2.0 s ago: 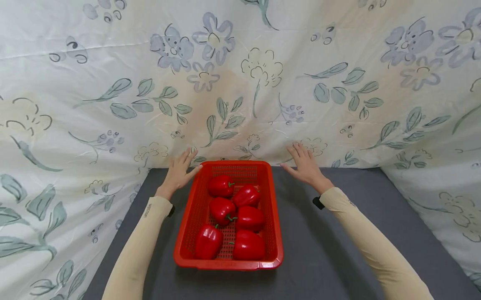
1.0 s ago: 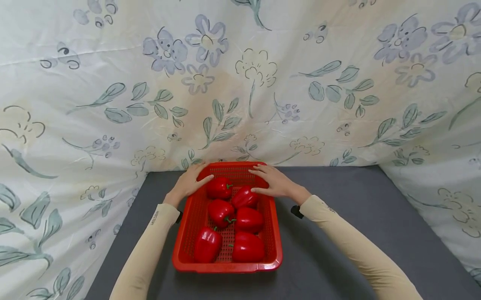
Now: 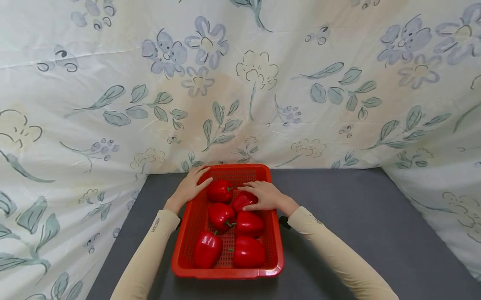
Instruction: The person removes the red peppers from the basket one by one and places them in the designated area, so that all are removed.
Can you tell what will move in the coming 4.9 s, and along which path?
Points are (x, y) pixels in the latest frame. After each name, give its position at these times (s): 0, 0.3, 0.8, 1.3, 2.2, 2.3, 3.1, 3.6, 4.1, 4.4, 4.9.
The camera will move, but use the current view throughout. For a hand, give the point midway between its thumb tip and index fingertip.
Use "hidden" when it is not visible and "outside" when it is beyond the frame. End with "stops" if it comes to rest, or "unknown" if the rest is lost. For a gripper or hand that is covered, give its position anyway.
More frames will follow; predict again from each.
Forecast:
red bell pepper: (243, 202) (243, 203) (243, 202) (241, 197) (246, 188) (248, 186) (272, 173) (287, 175) (300, 178) (306, 180) (316, 185)
right hand: (243, 200) (244, 201) (243, 201) (242, 194) (247, 186) (249, 184) (277, 172) (291, 174) (304, 176) (312, 178) (322, 183)

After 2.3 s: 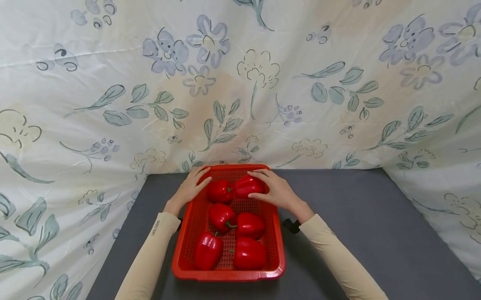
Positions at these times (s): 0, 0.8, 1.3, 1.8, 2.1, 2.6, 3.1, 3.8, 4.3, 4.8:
red bell pepper: (249, 187) (274, 173) (288, 176) (301, 178) (307, 180) (317, 186) (325, 191) stops
right hand: (250, 185) (278, 172) (292, 174) (306, 177) (313, 178) (323, 183) (330, 188) (336, 187) (332, 185) (330, 184)

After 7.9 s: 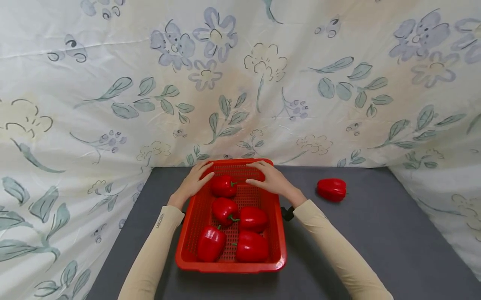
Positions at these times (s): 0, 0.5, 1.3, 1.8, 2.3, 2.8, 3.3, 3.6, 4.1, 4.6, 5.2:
right hand: (249, 174) (243, 174) (243, 171) (245, 168) (235, 169) (230, 174) (227, 174) (227, 177) (224, 180) (225, 180) (235, 177)

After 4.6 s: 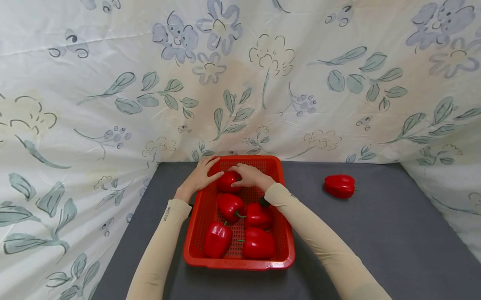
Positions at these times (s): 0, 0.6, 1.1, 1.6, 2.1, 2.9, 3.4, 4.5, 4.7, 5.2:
red bell pepper: (229, 182) (236, 179) (241, 172) (250, 166) (260, 164) (277, 165) (289, 167) (312, 172) (311, 176) (309, 181)
right hand: (231, 178) (241, 175) (245, 169) (256, 163) (267, 160) (286, 161) (297, 165) (321, 171) (319, 174) (316, 178)

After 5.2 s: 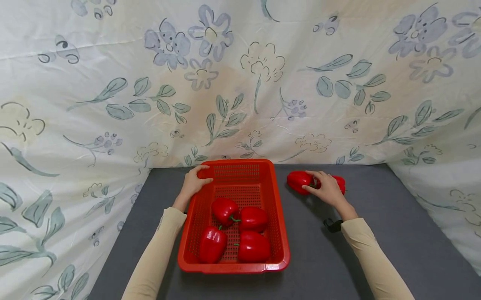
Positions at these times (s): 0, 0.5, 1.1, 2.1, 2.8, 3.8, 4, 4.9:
right hand: (307, 180) (307, 181) (307, 180) (286, 172) (258, 179) (247, 218) stops

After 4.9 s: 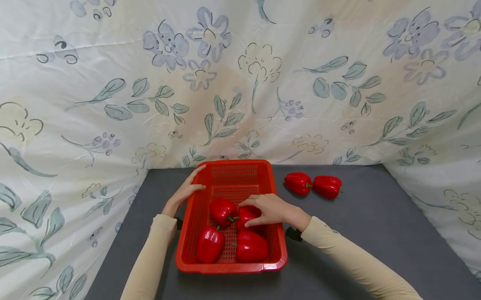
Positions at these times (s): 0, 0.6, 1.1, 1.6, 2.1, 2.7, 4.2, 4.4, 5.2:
red bell pepper: (250, 217) (250, 207) (260, 194) (276, 186) (289, 183) (304, 180) (348, 174) (353, 175) (359, 184)
right hand: (244, 217) (248, 206) (260, 191) (277, 184) (291, 181) (306, 177) (352, 169) (356, 170) (360, 179)

